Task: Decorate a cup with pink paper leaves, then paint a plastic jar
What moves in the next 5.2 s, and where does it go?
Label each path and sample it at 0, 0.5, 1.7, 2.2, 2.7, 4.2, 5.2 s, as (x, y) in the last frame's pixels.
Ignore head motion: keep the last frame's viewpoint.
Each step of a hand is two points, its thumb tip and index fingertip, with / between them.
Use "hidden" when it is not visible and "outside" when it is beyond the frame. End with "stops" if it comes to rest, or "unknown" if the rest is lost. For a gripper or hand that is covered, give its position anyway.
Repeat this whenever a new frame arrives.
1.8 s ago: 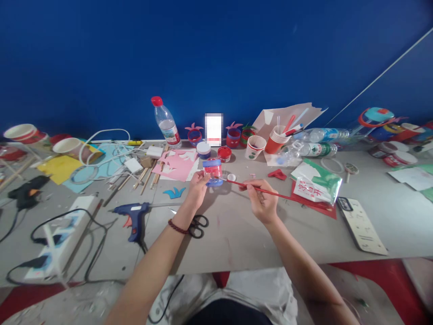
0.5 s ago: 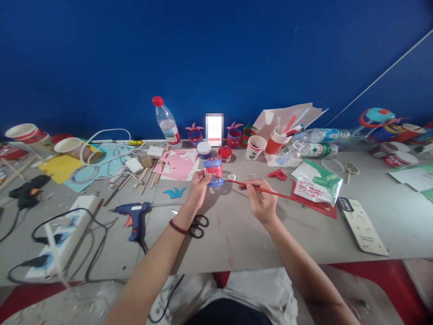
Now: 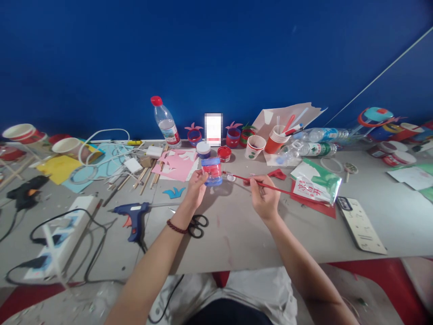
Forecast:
clear plastic jar painted blue and red: (212, 172) (212, 172) (212, 173) (211, 171) (211, 173) (229, 179) (226, 182)
long red paintbrush: (264, 185) (264, 194) (264, 193) (267, 187) (263, 191) (253, 188) (292, 157)
left hand: (207, 173)/(205, 172) (208, 173)/(205, 172) (209, 174)/(205, 172) (205, 173)/(206, 173) (202, 173)/(208, 169) (229, 198)/(215, 163) (226, 198)/(219, 169)
right hand: (252, 181)/(249, 183) (247, 188)/(242, 189) (247, 187)/(242, 187) (254, 180)/(250, 182) (254, 184)/(246, 178) (233, 188)/(245, 178) (279, 149)/(266, 144)

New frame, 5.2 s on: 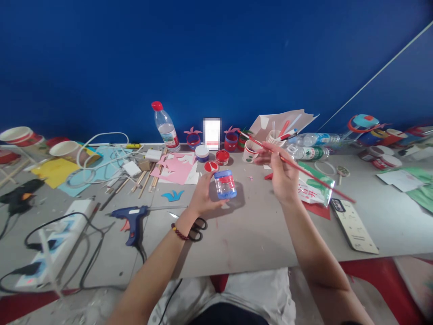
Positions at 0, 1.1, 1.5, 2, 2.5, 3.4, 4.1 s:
clear plastic jar painted blue and red: (225, 185) (213, 175) stops
long red paintbrush: (288, 161) (262, 150) (265, 149) (271, 147) (257, 155) (263, 149) (263, 147)
left hand: (225, 201)/(218, 172) (220, 187)/(202, 166) stops
right hand: (275, 153)/(263, 148) (235, 160)/(232, 162) (238, 157)/(237, 161) (244, 155)/(242, 160) (233, 162)/(229, 167) (236, 157)/(234, 165) (238, 155)/(238, 162)

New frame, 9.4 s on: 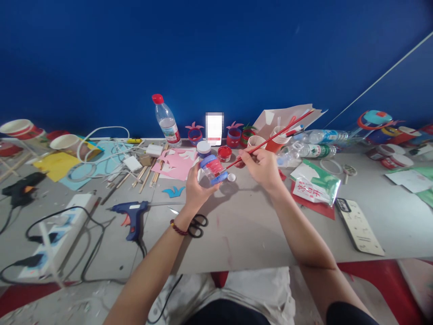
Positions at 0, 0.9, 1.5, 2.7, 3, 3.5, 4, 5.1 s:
long red paintbrush: (265, 144) (274, 138) (252, 132) (246, 135) stops
right hand: (238, 151)/(238, 159) (247, 142)/(246, 145) (237, 137)/(235, 141) (234, 141)/(231, 146) stops

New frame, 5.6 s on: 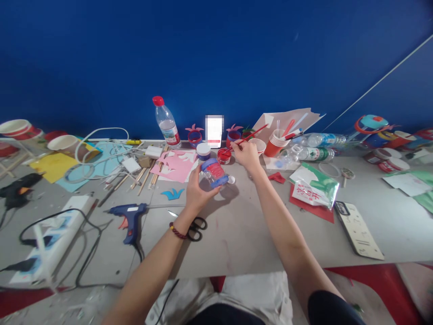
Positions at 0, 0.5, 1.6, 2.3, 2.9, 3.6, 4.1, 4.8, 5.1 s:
long red paintbrush: (247, 138) (273, 130) (268, 150) (272, 148) (268, 149) (271, 148) (269, 149) (227, 136) (214, 116)
right hand: (233, 143)/(231, 150) (251, 128)/(251, 139) (244, 158)/(245, 163) (248, 155)/(248, 160) (242, 159)/(243, 164) (250, 154)/(251, 158) (246, 156)/(247, 162) (221, 141)/(218, 137) (210, 131)/(205, 120)

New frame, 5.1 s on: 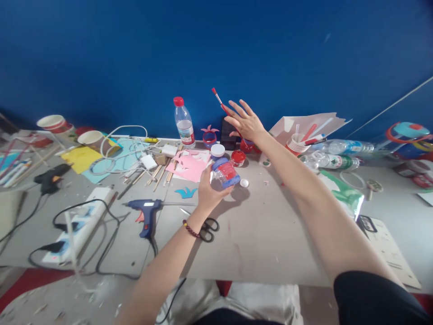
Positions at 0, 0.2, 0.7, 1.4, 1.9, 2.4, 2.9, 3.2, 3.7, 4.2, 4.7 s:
long red paintbrush: (232, 117) (233, 107) (302, 139) (331, 159) (302, 154) (293, 156) (294, 155) (295, 154) (292, 156) (294, 154) (268, 179)
left hand: (232, 184)/(215, 163) (232, 185)/(216, 164) (233, 187)/(218, 164) (236, 191)/(221, 165) (233, 188)/(217, 165) (232, 188)/(216, 165) (233, 188)/(217, 164) (234, 188)/(218, 165) (234, 188)/(218, 165) (233, 188)/(216, 164) (235, 194)/(217, 166)
right hand: (226, 133)/(222, 121) (225, 125)/(221, 113) (297, 114)/(282, 100) (292, 157)/(290, 159) (274, 160)/(271, 166) (266, 162)/(265, 167) (270, 158)/(268, 164) (268, 160)/(268, 165) (263, 163)/(262, 169) (269, 158)/(268, 163) (249, 186)/(249, 161)

